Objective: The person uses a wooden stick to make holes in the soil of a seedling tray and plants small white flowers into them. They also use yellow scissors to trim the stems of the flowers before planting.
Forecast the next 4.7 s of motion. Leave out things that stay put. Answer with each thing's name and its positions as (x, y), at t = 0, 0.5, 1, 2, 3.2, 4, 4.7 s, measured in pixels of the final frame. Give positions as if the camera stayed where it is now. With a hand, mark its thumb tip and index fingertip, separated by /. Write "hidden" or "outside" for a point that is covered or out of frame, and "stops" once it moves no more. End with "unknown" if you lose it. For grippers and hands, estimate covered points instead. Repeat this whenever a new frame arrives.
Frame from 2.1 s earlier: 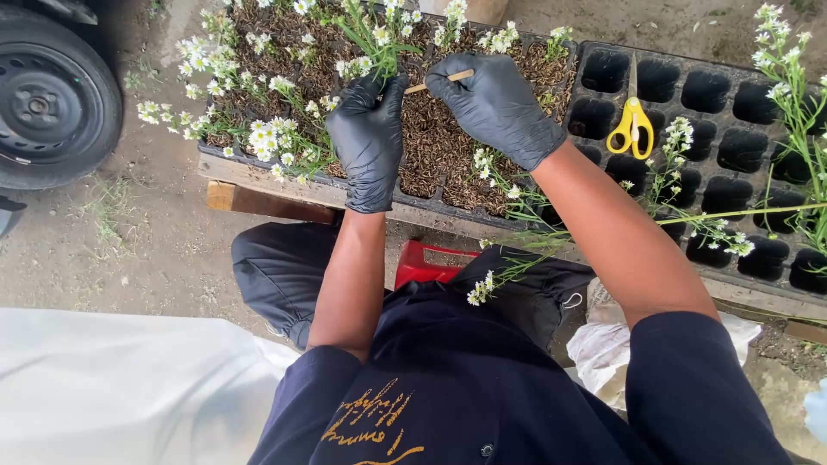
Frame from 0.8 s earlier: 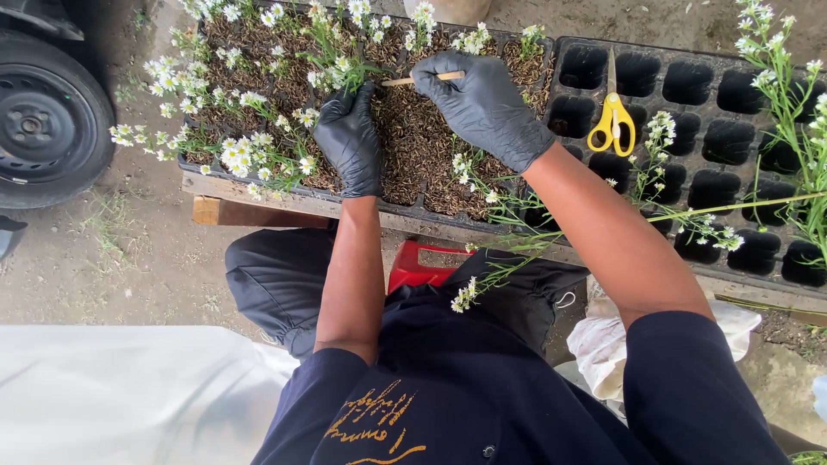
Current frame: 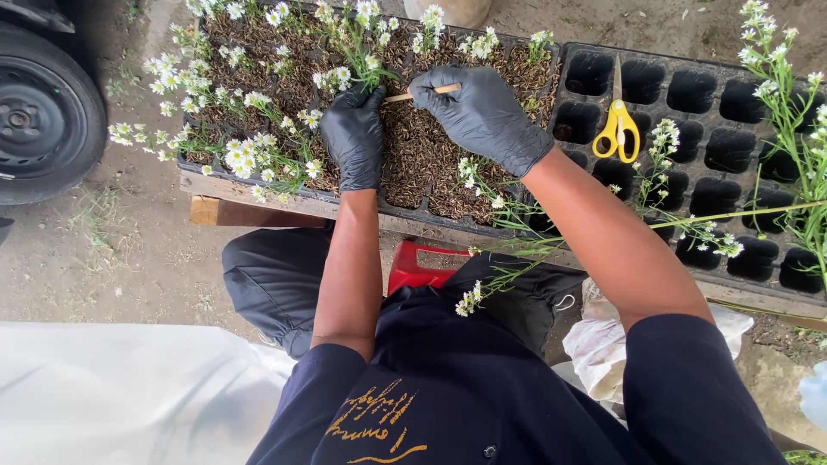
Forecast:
thin wooden stick: (423, 93) (431, 91) (433, 94) (433, 95) (461, 105) (461, 112) (441, 91)
left hand: (380, 88)/(365, 84) (383, 91)/(372, 92) (394, 76)/(379, 74) (377, 90)/(367, 88) (374, 90)/(362, 87) (378, 90)/(372, 87) (371, 116)/(367, 102)
right hand: (416, 94)/(411, 90) (424, 91)/(419, 85) (422, 95)/(419, 88) (426, 95)/(423, 89) (503, 121)/(496, 109) (517, 112)/(506, 108) (493, 107)/(474, 97)

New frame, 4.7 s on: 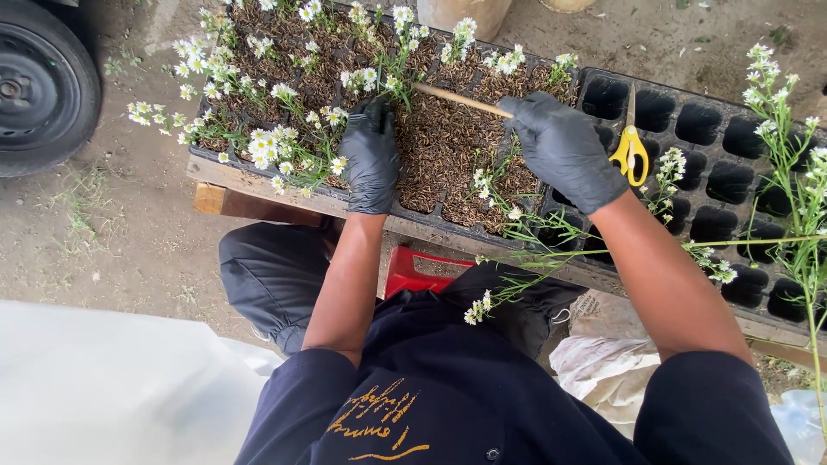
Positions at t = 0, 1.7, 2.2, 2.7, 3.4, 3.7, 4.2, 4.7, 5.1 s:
thin wooden stick: (465, 101) (448, 117) (452, 113) (457, 118) (453, 101) (466, 106) (459, 119) (461, 125) (460, 118)
right hand: (514, 120)/(498, 109) (511, 133)/(480, 116) (521, 135)/(488, 115) (520, 138)/(491, 120) (499, 131)/(478, 110) (517, 130)/(499, 114) (512, 134)/(498, 128) (505, 146)/(489, 131) (506, 136)/(493, 127)

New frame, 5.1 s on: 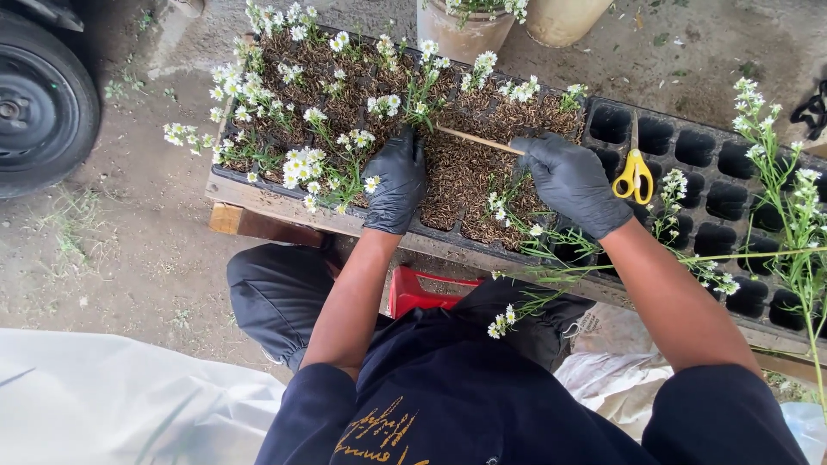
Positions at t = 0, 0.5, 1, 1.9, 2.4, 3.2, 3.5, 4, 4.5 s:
thin wooden stick: (481, 141) (471, 127) (488, 141) (474, 145) (488, 135) (472, 122) (492, 132) (478, 139) (502, 145)
left hand: (420, 145)/(415, 133) (420, 147)/(417, 148) (412, 157)/(407, 149) (416, 170)/(412, 156) (429, 153)/(422, 143) (422, 132)/(420, 130) (417, 157)/(414, 160) (419, 153)/(417, 143) (439, 199)/(440, 183)
right hand: (525, 158)/(512, 149) (511, 150)/(492, 136) (537, 150)/(519, 140) (525, 143)/(503, 137) (539, 141)/(521, 132) (517, 140)/(499, 128) (536, 149)/(521, 139) (524, 156)/(508, 145) (552, 159)/(537, 146)

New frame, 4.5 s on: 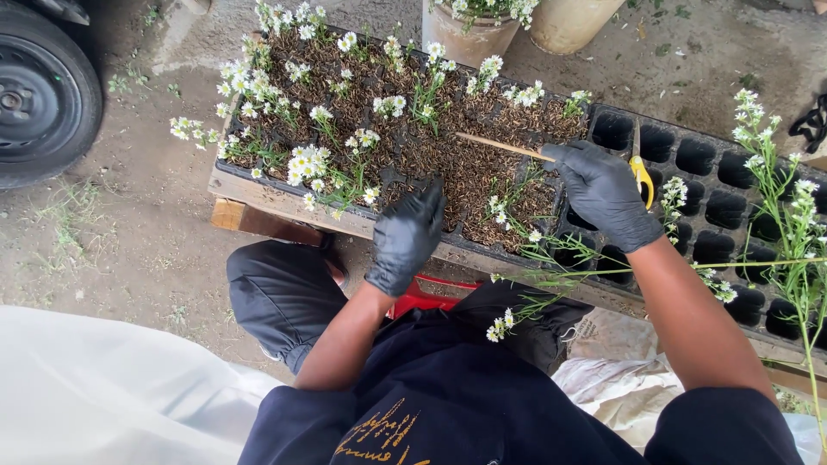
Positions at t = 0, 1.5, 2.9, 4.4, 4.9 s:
thin wooden stick: (505, 147) (670, 194) (774, 307) (760, 165) (550, 135)
white flower sprig with dense blossoms: (672, 205) (672, 205) (672, 205) (693, 198) (519, 142)
left hand: (442, 199)/(443, 183) (459, 219)/(461, 206) (492, 271)/(496, 264) (552, 229)/(556, 220) (531, 208)/(520, 186)
right hand: (555, 163)/(540, 149) (669, 259)/(675, 236) (729, 315)/(740, 314) (697, 193)/(712, 196) (523, 189)/(531, 185)

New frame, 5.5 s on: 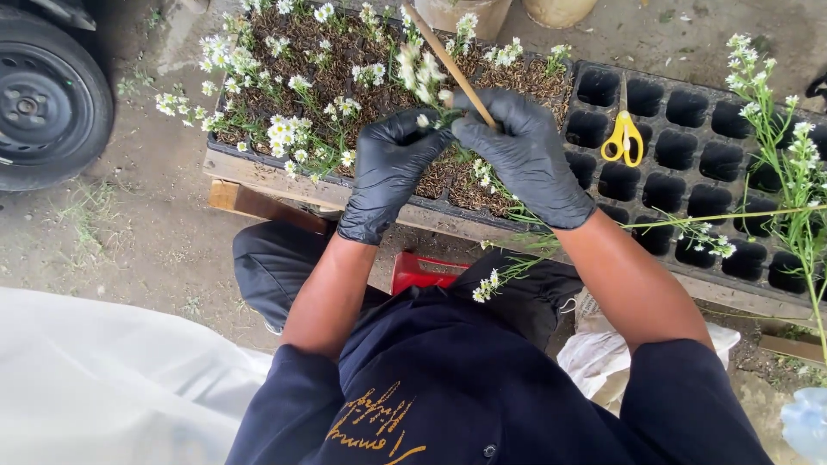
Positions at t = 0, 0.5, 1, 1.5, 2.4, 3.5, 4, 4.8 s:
thin wooden stick: (450, 67) (464, 136) (420, 167) (432, 135) (440, 130) (442, 125) (448, 118) (462, 115)
white flower sprig with dense blossoms: (424, 80) (284, 205) (342, 211) (383, 177) (367, 134) (379, 122) stops
left hand: (458, 129)/(447, 114) (335, 197)/(319, 195) (371, 207)/(356, 204) (394, 182)/(386, 180) (388, 139)/(383, 142) (393, 136)/(386, 143) (393, 136)/(382, 138) (398, 132)/(388, 151)
right hand: (458, 123)/(458, 107) (509, 149)/(505, 139) (457, 160)/(458, 161) (474, 145)/(480, 144) (466, 115)/(481, 131) (469, 118)/(481, 125) (477, 121)/(490, 123) (494, 118)/(505, 123)

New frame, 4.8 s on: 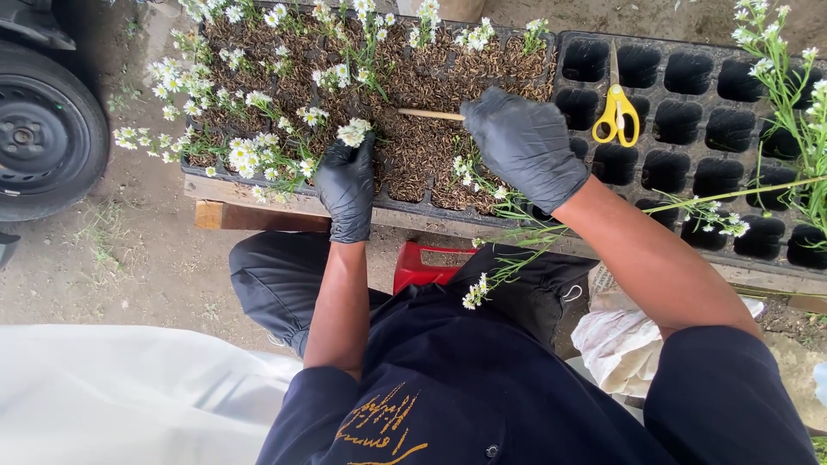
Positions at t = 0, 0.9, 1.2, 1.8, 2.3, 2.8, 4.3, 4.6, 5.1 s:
thin wooden stick: (433, 115) (430, 105) (416, 112) (430, 130) (420, 121) (420, 110) (404, 138) (419, 126) (489, 101)
left hand: (371, 136)/(365, 157) (369, 151)/(359, 154) (364, 155)/(358, 158) (368, 168)/(360, 164) (379, 146)/(351, 135) (365, 148)/(353, 143) (366, 156)/(351, 145) (370, 146)/(358, 132) (370, 167)/(351, 139)
right hand: (468, 114)/(480, 118) (489, 107)/(471, 110) (469, 119)/(470, 127) (471, 122)/(467, 123) (469, 117)/(460, 117) (466, 112)/(461, 108) (450, 132)/(445, 133) (464, 129)/(461, 127) (539, 122)/(534, 112)

